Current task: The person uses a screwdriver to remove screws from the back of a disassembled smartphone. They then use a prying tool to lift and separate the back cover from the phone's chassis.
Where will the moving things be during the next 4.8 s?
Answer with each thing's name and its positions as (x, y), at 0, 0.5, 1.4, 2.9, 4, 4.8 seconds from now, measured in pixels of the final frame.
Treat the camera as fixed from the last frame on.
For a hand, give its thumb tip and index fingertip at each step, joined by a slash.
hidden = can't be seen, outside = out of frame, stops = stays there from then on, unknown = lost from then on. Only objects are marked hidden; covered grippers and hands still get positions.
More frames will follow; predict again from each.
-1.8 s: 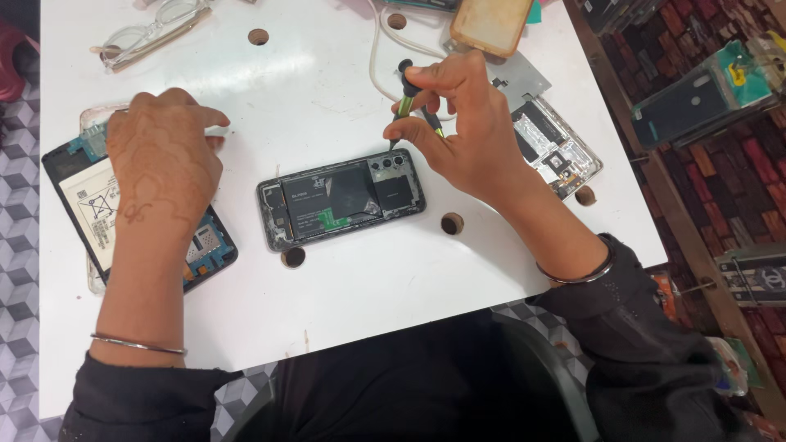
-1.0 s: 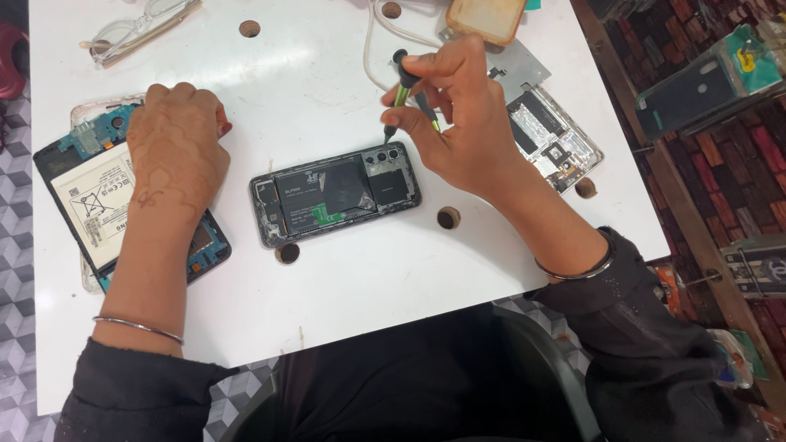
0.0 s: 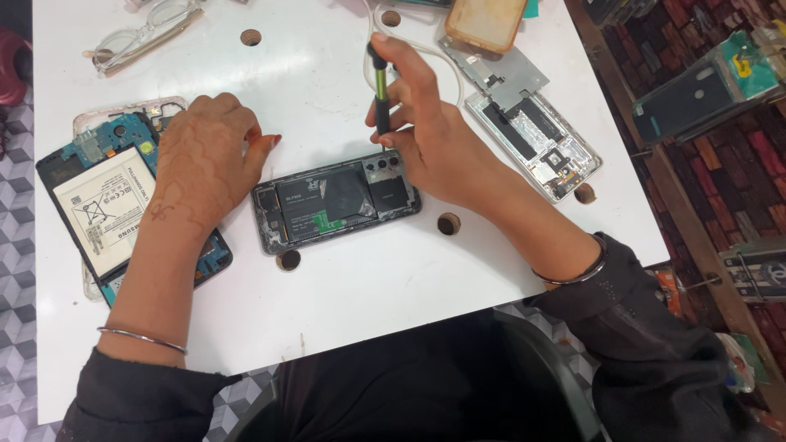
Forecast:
green and black screwdriver: (382, 97) (382, 104) (396, 102) (393, 106) (400, 108) (399, 109)
left hand: (273, 139)/(252, 145) (281, 146)/(262, 141) (281, 145)/(265, 138) (285, 145)/(268, 141) stops
right hand: (389, 135)/(390, 46) (369, 144)/(384, 52) (371, 128)/(409, 55) (373, 135)/(409, 62) (384, 129)/(413, 60) (383, 132)/(406, 65)

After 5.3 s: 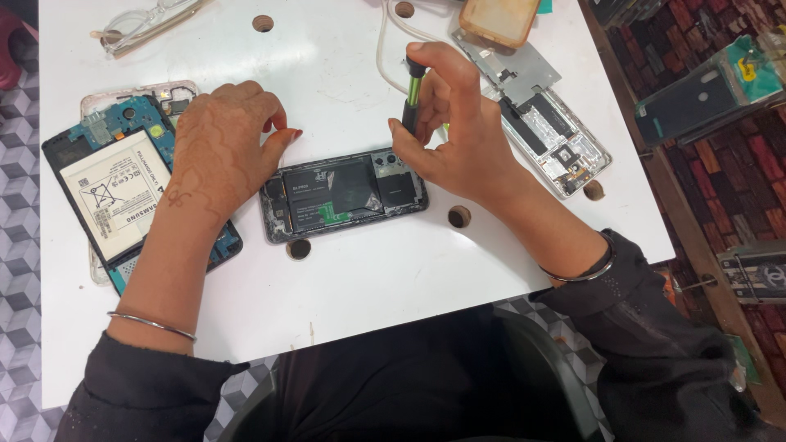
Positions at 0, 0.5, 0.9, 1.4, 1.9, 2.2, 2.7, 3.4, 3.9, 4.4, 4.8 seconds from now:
black smartphone with exposed battery: (345, 194) (345, 194) (345, 194) (345, 194) (346, 194) (361, 183) (388, 171) (385, 179) stops
green and black screwdriver: (411, 101) (411, 101) (411, 101) (415, 105) (372, 161) (394, 138) (386, 120) (299, 85) (309, 75) (352, 126) (347, 135)
left hand: (296, 135)/(275, 131) (295, 135)/(276, 131) (295, 136)/(276, 132) (293, 127)/(282, 127) (296, 130)/(278, 126) (295, 126)/(284, 125) (271, 108)/(279, 103) (232, 92)/(238, 91) (233, 102)/(240, 95) (238, 105)/(244, 99) (244, 111)/(252, 102)
right hand: (393, 124)/(424, 55) (393, 124)/(424, 55) (392, 124)/(423, 52) (400, 125)/(418, 51) (364, 246)/(328, 182) (383, 222)/(361, 174) (357, 159)/(353, 147) (289, 127)/(277, 116) (311, 106)/(300, 99) (326, 156)/(334, 152) (341, 173)/(342, 175)

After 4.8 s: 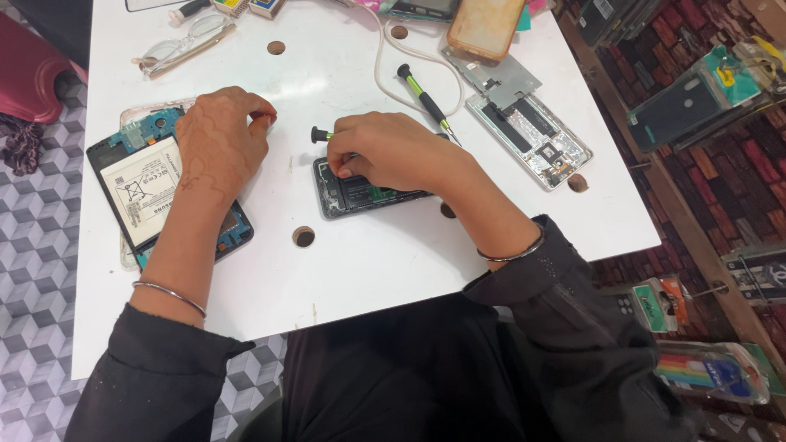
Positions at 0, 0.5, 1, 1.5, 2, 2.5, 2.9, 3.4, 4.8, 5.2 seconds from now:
green and black screwdriver: (351, 139) (359, 135) (358, 139) (354, 140) (346, 142) (346, 140) (348, 90) (368, 113) (377, 120) (375, 120)
left hand: (265, 122)/(272, 115) (266, 123)/(274, 118) (270, 126)/(276, 120) (271, 126)/(277, 121) (272, 127)/(278, 122) (275, 128)/(279, 125) (283, 129)/(284, 125) (326, 204)/(324, 157) stops
right hand: (346, 172)/(346, 173) (358, 169)/(354, 170) (355, 176)/(354, 175) (348, 174)/(350, 174) (337, 177)/(337, 177) (336, 170)/(333, 172) (349, 115)/(307, 57) (347, 119)/(376, 62) (359, 120)/(399, 77) (357, 116)/(398, 76)

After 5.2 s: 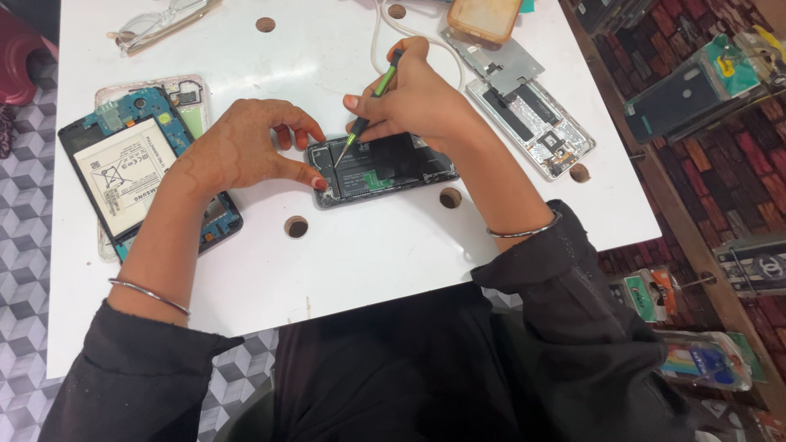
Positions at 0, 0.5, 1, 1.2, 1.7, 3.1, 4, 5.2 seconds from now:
green and black screwdriver: (370, 104) (348, 85) (343, 91) (342, 91) (320, 125) (320, 118) stops
left hand: (322, 194)/(317, 144) (321, 195)/(317, 146) (321, 194)/(316, 146) (321, 195)/(316, 145) (321, 187)/(304, 146) (321, 160)/(314, 144) (322, 160)/(313, 148) (311, 157)/(308, 136)
right hand: (352, 100)/(394, 58) (334, 95)/(342, 24) (329, 101)/(332, 33) (328, 102)/(331, 34) (310, 101)/(275, 68) (306, 140)/(322, 82) (295, 147)/(310, 79) (306, 149)/(311, 82)

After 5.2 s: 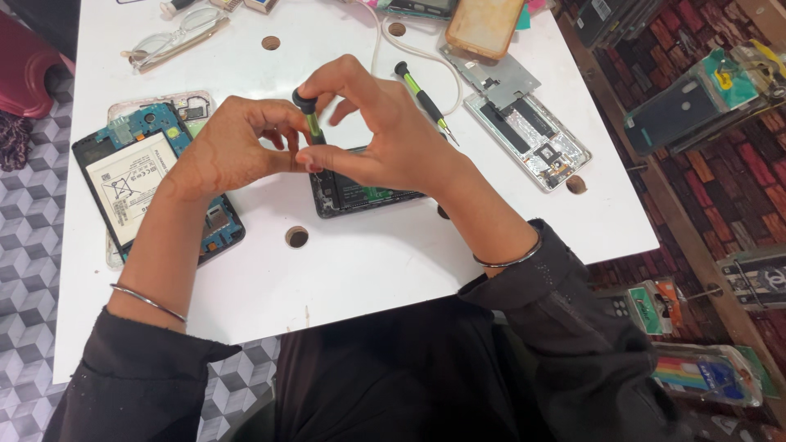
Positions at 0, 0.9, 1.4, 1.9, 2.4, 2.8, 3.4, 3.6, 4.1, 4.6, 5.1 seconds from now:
green and black screwdriver: (316, 131) (317, 128) (315, 127) (317, 126) (320, 116) (327, 120) (330, 115) (327, 117) (326, 119) (323, 137) (310, 149)
left hand: (313, 167)/(310, 147) (323, 179)/(314, 164) (323, 182)/(323, 161) (324, 181)/(334, 145) (324, 179)/(333, 136) (327, 186)/(332, 130) (329, 187)/(336, 139) (330, 188)/(338, 139) (329, 189)/(334, 134) (312, 160)/(307, 131) (327, 192)/(344, 143)
right hand: (306, 159)/(311, 97) (320, 139)/(308, 78) (318, 147)/(307, 88) (311, 151)/(306, 81) (316, 139)/(318, 66) (314, 141)/(330, 69) (313, 117)/(326, 53) (310, 119)/(324, 55) (311, 124)/(322, 63) (321, 133)/(316, 96) (300, 163)/(303, 124)

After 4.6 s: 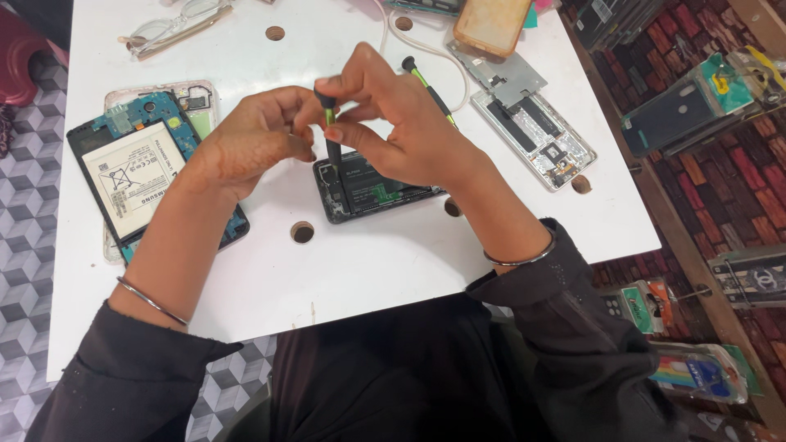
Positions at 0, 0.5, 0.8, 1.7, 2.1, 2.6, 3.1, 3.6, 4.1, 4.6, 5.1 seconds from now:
black smartphone with exposed battery: (384, 180) (384, 180) (384, 180) (384, 180) (384, 180) (393, 188) (392, 183) (388, 185) (386, 170) (351, 122) (334, 105)
green and black screwdriver: (333, 133) (320, 145) (331, 141) (336, 147) (346, 125) (396, 59) (407, 56) (406, 58) (408, 48) (429, 37) (407, 84)
left hand: (316, 156)/(311, 127) (333, 189)/(351, 140) (336, 174)/(339, 116) (332, 180)/(337, 116) (343, 181)/(347, 123) (345, 246)/(361, 158) (328, 226)/(366, 185) (362, 227)/(367, 170) (358, 218)/(362, 144) (342, 177)/(323, 78) (319, 153)/(308, 69)
right hand: (331, 129)/(329, 91) (309, 159)/(315, 119) (321, 134)/(323, 94) (324, 153)/(353, 96) (339, 114)/(358, 71) (374, 45)/(385, 26) (386, 39)/(398, 14) (386, 46)/(399, 17) (395, 40)/(397, 5) (427, 38)/(436, 1) (378, 97)/(384, 55)

